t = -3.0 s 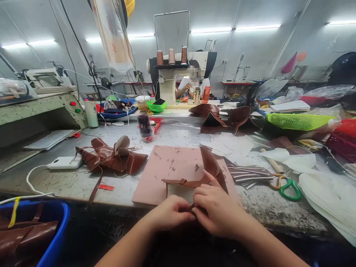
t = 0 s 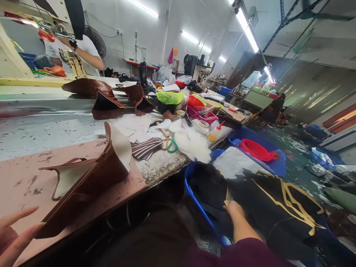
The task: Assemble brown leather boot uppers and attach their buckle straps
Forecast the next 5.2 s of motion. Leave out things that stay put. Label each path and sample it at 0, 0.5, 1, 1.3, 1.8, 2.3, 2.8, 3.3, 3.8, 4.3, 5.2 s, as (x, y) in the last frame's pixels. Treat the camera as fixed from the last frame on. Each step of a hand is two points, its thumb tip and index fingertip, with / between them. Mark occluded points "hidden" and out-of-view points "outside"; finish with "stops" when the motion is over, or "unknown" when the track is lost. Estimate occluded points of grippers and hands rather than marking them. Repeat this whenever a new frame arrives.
black boot lining with tan edge: (214, 194) (209, 198) (198, 206) (132, 237) (71, 232) (47, 254) (82, 227) (91, 243) (98, 245) (88, 234) (133, 186)

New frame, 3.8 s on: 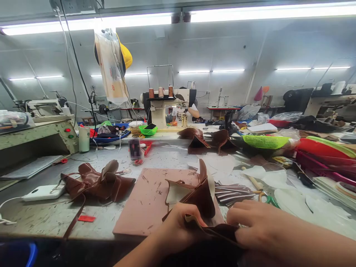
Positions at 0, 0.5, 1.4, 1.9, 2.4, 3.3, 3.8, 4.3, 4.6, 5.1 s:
brown leather boot upper: (194, 194) (194, 194) hidden hidden (150, 205) (179, 214) (190, 193) (196, 203) (198, 206) (198, 209)
black boot lining with tan edge: (211, 246) (207, 231) (222, 218) (187, 196) (172, 176) (191, 202) (200, 188) (201, 188) stops
left hand: (212, 238)/(199, 233) (206, 216)/(198, 217) unknown
right hand: (243, 248)/(247, 258) (214, 218)/(207, 203) (210, 205)/(204, 199) (196, 173)/(191, 173) (171, 191)/(162, 184) (182, 244)/(182, 251) (216, 230)/(214, 248) (222, 225)/(219, 236) (215, 217)/(218, 227) (213, 213)/(217, 225)

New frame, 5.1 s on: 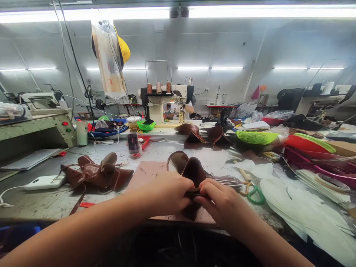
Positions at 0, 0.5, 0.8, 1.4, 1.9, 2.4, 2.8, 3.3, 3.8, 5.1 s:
brown leather boot upper: (188, 189) (187, 193) (189, 198) (191, 200) (195, 202) (198, 203) (201, 205) (218, 214) (215, 228) (207, 228)
black boot lining with tan edge: (194, 175) (193, 176) (190, 175) (191, 174) (193, 173) (197, 175) (201, 176) (232, 179) (234, 199) (225, 189)
left hand: (188, 200)/(186, 200) (182, 199)/(187, 198) (184, 203)/(186, 200) (191, 202)/(182, 203) (190, 194)/(189, 197) (198, 195)/(193, 199) (194, 194)/(195, 195) (219, 194)/(216, 194) (211, 220)/(212, 207) (223, 207)/(210, 209)
right hand: (201, 193)/(204, 203) (200, 206)/(209, 208) (196, 194)/(206, 200) (204, 209)/(188, 212) (199, 205)/(193, 211) (199, 192)/(208, 193) (214, 196)/(224, 195) (248, 218)/(270, 226) (256, 236)/(274, 249) (232, 220)/(237, 216)

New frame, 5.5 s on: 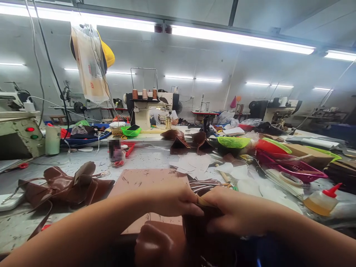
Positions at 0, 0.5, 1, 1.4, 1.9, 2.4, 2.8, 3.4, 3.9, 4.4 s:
brown leather boot upper: (192, 237) (191, 235) (189, 226) (191, 219) (191, 218) (198, 219) (179, 201) (192, 185) (169, 203) (176, 205)
black boot lining with tan edge: (204, 200) (203, 199) (195, 186) (198, 180) (196, 182) (198, 184) (187, 173) (158, 184) (194, 185) (155, 201)
left hand: (200, 216)/(184, 218) (188, 205)/(191, 206) (188, 198)/(181, 193) (191, 191)/(175, 182) (193, 201)/(188, 197) (184, 231)/(174, 233) (159, 195)/(160, 202) (163, 160)/(161, 164) (152, 213)/(158, 213) (160, 234)/(169, 215)
right hand: (217, 235)/(210, 230) (214, 224)/(215, 218) (204, 205)/(212, 206) (208, 200)/(216, 200) (203, 197)/(205, 201) (197, 228)/(201, 230) (199, 176)/(199, 178) (192, 203)/(190, 200) (196, 199)/(193, 199) (183, 191)/(182, 175)

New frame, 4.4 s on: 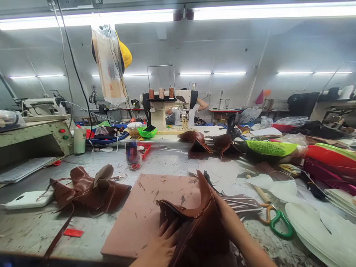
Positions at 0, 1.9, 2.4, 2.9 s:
brown leather boot upper: (200, 226) (188, 224) (185, 222) (182, 221)
black boot lining with tan edge: (175, 217) (216, 196) (221, 202) (224, 206)
left hand: (182, 260)/(193, 238) (161, 228)/(170, 225) (160, 222)/(166, 218) (157, 220)/(165, 217)
right hand: (209, 208)/(207, 186) (200, 223)/(195, 225) (202, 233)/(198, 233) (214, 234)/(209, 236)

